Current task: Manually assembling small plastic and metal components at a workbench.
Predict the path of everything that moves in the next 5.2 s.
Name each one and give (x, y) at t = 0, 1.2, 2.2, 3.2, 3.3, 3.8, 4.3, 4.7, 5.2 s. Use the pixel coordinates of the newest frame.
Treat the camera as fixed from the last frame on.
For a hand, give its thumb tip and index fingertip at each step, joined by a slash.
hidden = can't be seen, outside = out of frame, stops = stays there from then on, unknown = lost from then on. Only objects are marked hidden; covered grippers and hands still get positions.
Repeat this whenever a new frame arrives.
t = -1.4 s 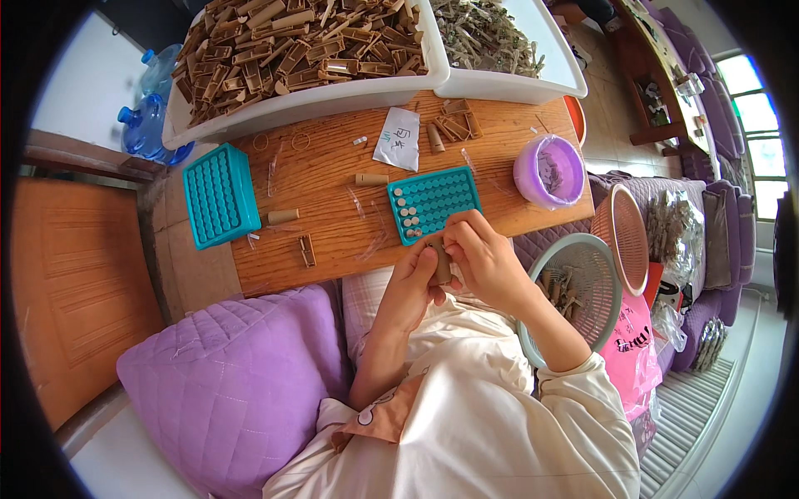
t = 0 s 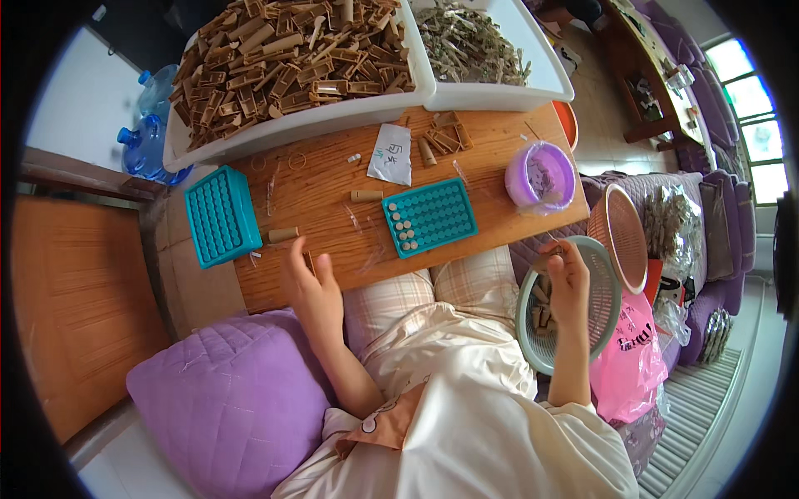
brown plastic casing shell: (308, 262) hidden hidden (458, 276) (461, 277) (482, 279) (488, 290) (490, 288) (474, 293)
LED wire bundle with circuit board: hidden (524, 41) (562, 44) (524, 209) (526, 211) (542, 238) (506, 229) (492, 247) (500, 269)
left hand: (325, 256)/(303, 242) (332, 252)/(334, 244) (363, 252)/(363, 242) (470, 257)/(469, 242) (472, 264)/(472, 246) (507, 282)/(489, 248) (506, 284)/(494, 251) (508, 292)/(491, 250) (488, 285)/(503, 246)
right hand: (549, 253)/(545, 253) (524, 21)/(528, 24) (582, 37)/(564, 33) (565, 201)/(534, 192) (551, 215)/(535, 198) (552, 251)/(544, 221) (512, 285)/(525, 240) (498, 270)/(501, 249) (520, 272)/(506, 255)

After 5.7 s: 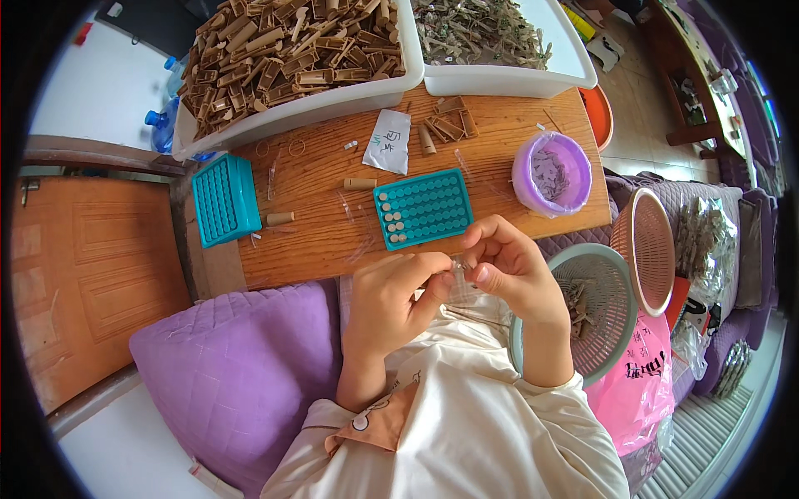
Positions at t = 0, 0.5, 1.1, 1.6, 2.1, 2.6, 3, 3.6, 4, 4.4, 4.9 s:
brown plastic casing shell: (420, 296) (416, 289) (421, 280) (423, 285) (411, 278) hidden hidden hidden hidden (419, 256) hidden
LED wire bundle with circuit board: (461, 268) (454, 214) (536, 221) (552, 290) (552, 283) (537, 244) (536, 241) (544, 239) (530, 233) (507, 235) (433, 272)
left hand: (451, 273)/(445, 265) (449, 275)/(450, 280) (452, 267)/(452, 270) (452, 265)/(450, 267) (447, 260)/(445, 251) (496, 194)/(484, 166) (488, 188)/(468, 157) (467, 243)/(478, 250) (457, 240)/(464, 256) (452, 257)/(446, 255) (420, 270)/(424, 260)
right hand: (475, 275)/(465, 243) (459, 276)/(462, 262) (471, 262)/(471, 254) (465, 283)/(468, 288) (469, 274)/(475, 277) (527, 256)/(545, 244) (505, 245)/(525, 237) (484, 260)/(500, 249) (472, 265)/(481, 249) (454, 271)/(453, 250) (436, 274)/(434, 240)

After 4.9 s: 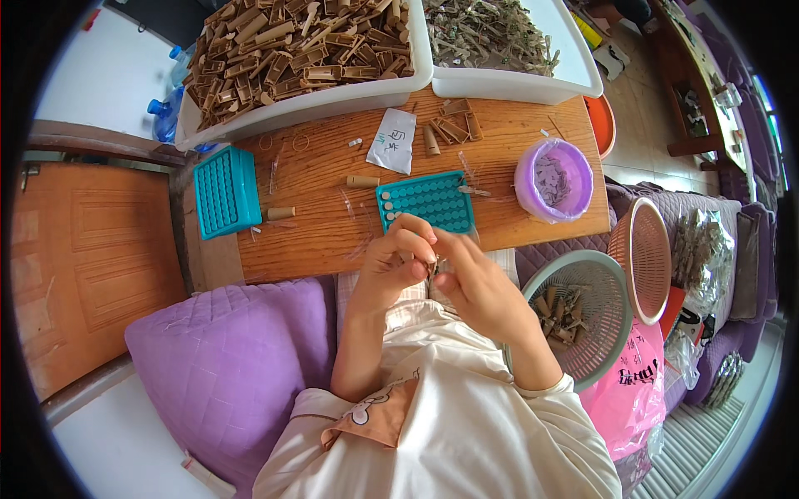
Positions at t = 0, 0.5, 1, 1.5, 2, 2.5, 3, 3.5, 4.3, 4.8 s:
brown plastic casing shell: hidden hidden hidden (427, 262) (438, 272) (411, 256) (361, 248) (338, 253) (363, 243) (338, 237)
LED wire bundle with circuit board: (433, 272) (428, 288) (430, 302) (453, 273) (448, 277) (418, 264) (379, 280) (336, 252) (336, 241) (337, 236)
left hand: (421, 269)/(425, 260) (423, 299)/(425, 290) (426, 305)/(423, 296) (419, 266)/(425, 216) (443, 299)/(433, 249) (423, 283)/(420, 233) (348, 249)/(354, 214) (324, 259)/(329, 226) (370, 252)/(362, 227) (332, 237)/(332, 214)
right hand: (436, 274)/(436, 240) (431, 306)/(430, 264) (436, 309)/(444, 295) (453, 279)/(469, 278) (446, 285)/(463, 283) (432, 285)/(428, 275) (398, 268)/(405, 217) (380, 256)/(375, 211) (386, 245)/(380, 216) (406, 214)/(404, 204)

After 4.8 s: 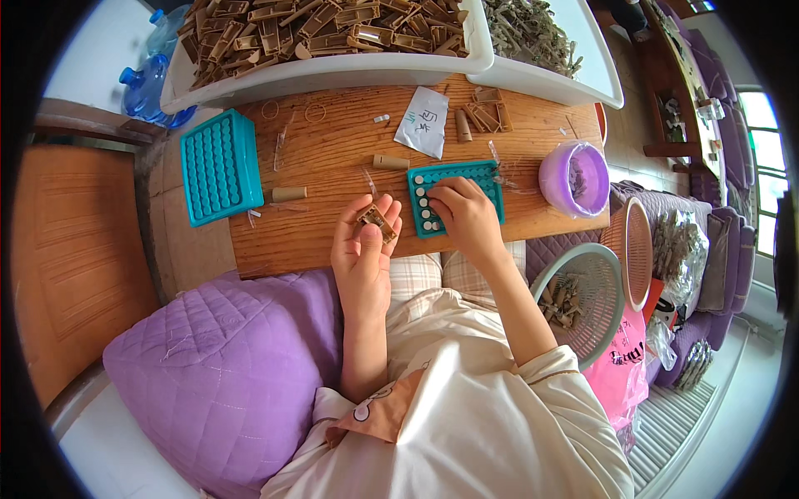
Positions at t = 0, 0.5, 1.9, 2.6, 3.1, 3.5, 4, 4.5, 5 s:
brown plastic casing shell: (377, 225) (398, 232) (407, 234) (421, 245) (419, 243) (417, 256) (387, 248) (411, 244) (432, 265)
LED wire bundle with circuit board: (376, 223) (396, 226) (404, 229) (419, 240) (418, 238) (420, 249) (415, 244) (410, 239) hidden
left hand: (373, 225)/(368, 198) (398, 233)/(394, 204) (407, 237)/(409, 211) (423, 250)/(426, 224) (422, 248)/(428, 228) (419, 250)/(433, 242) (385, 234)/(402, 227) (415, 250)/(421, 227) (438, 275)/(442, 250)
right hand: (437, 201)/(436, 191) (414, 226)/(414, 221) (417, 230)/(420, 225) (434, 240)/(439, 234) (433, 250)/(436, 244) (436, 239)/(435, 226) (442, 227)/(440, 217) (423, 245)/(427, 236) (448, 267)/(449, 243)

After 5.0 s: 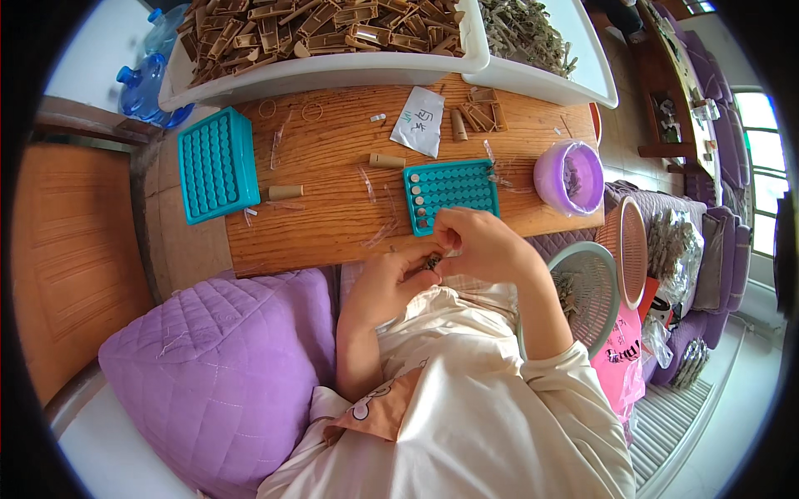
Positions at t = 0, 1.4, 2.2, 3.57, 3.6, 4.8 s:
brown plastic casing shell: (428, 263) (392, 251) (401, 280) (418, 259) (420, 258) (451, 263)
brown plastic casing cover: (387, 161) (414, 250) (413, 287) hidden hidden hidden
left hand: (435, 274)/(439, 248) (387, 261)/(381, 221) (394, 301)/(420, 262) (381, 259)/(435, 240) (384, 259)/(434, 238) (428, 250)/(452, 231)
right hand: (444, 265)/(446, 241) (414, 272)/(420, 244) (393, 309)/(410, 284) (584, 167)/(577, 160) (586, 166)/(579, 159) (478, 236)/(476, 235)

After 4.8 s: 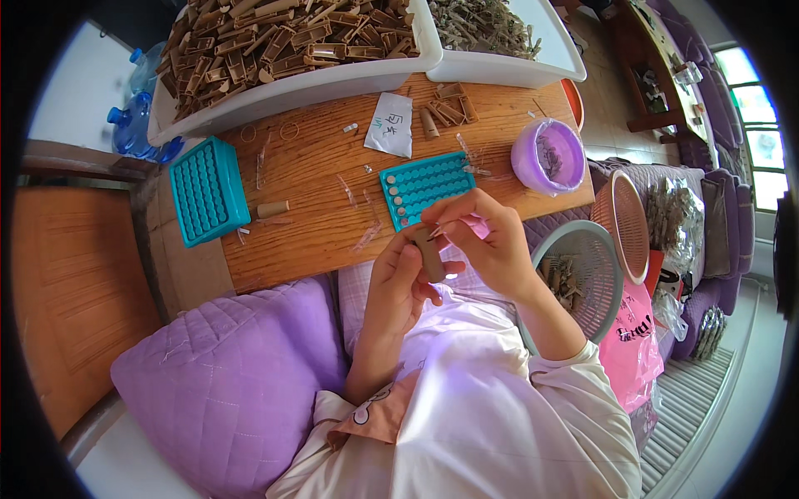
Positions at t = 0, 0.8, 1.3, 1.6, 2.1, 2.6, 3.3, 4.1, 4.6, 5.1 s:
brown plastic casing shell: (428, 254) (443, 258) (460, 259) (528, 261) hidden hidden hidden hidden hidden hidden
LED wire bundle with circuit board: (477, 171) (477, 171) (477, 171) (477, 171) (480, 176) (481, 173) (509, 251) (510, 207) (415, 238) (472, 212)
left hand: (402, 244)/(428, 223) (430, 245)/(448, 229) (449, 246)/(467, 235) (505, 261)/(512, 248) (462, 158)/(464, 141) (475, 182)/(473, 167) (408, 180)/(409, 168) (419, 219)/(417, 201) (422, 245)/(405, 228) (431, 236)/(428, 220)
right hand: (448, 224)/(446, 223) (456, 240)/(458, 237) (476, 247)/(471, 232) (543, 253)/(540, 238) (551, 245)/(543, 232) (465, 213)/(475, 163) (513, 261)/(513, 246) (530, 178)/(524, 177) (461, 288)/(461, 268) (507, 196)/(499, 183)

